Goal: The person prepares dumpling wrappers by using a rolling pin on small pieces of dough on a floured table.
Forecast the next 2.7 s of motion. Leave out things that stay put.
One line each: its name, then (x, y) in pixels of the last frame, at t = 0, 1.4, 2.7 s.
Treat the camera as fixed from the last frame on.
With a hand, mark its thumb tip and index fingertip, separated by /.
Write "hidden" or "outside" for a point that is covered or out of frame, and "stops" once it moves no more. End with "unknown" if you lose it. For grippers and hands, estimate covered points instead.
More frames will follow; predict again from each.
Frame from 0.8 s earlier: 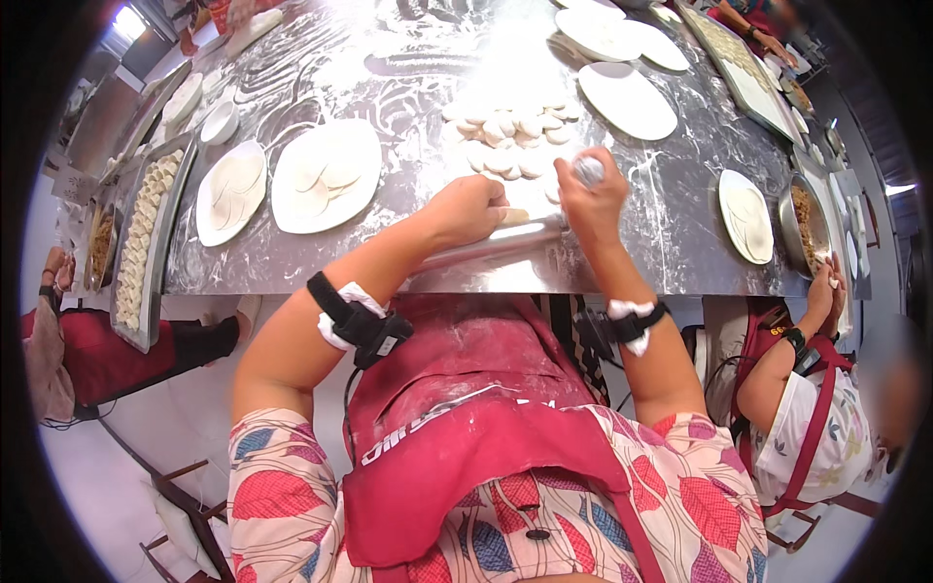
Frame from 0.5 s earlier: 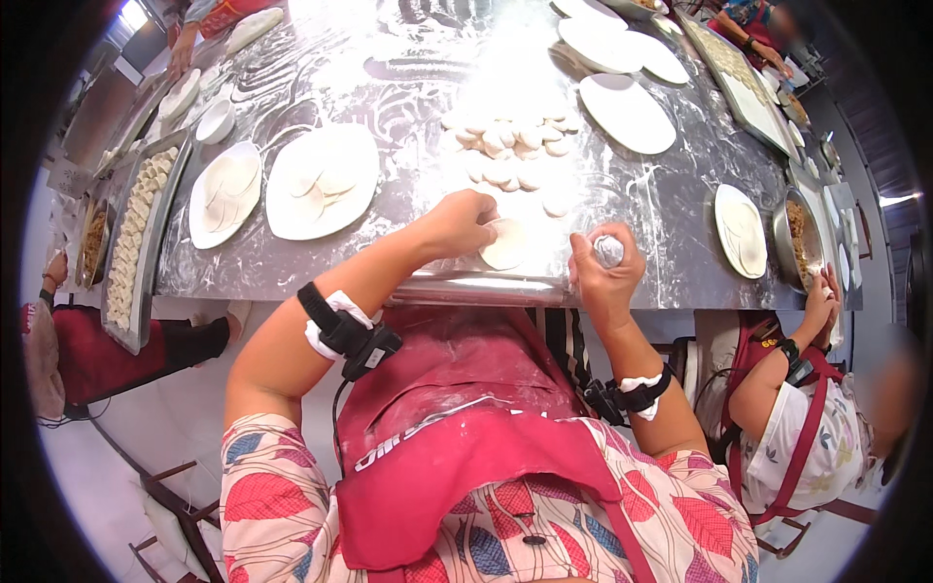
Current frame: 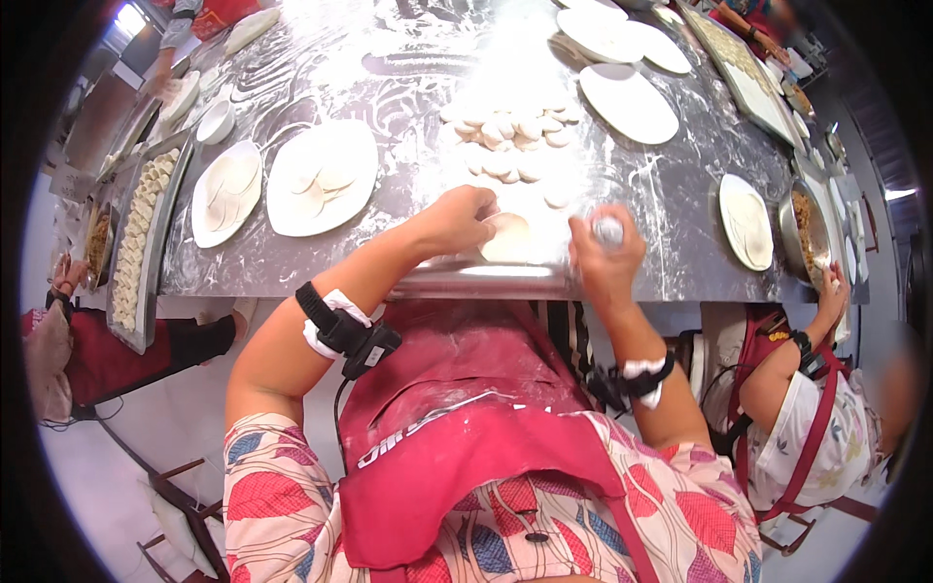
flat round dumpling wrapper: (504, 236) (512, 237) (344, 146)
left hand: (491, 226)/(490, 223) (509, 229)/(503, 223) (470, 230)/(467, 223)
right hand: (566, 214)/(586, 216) (580, 213)/(595, 217) (578, 244)/(595, 245)

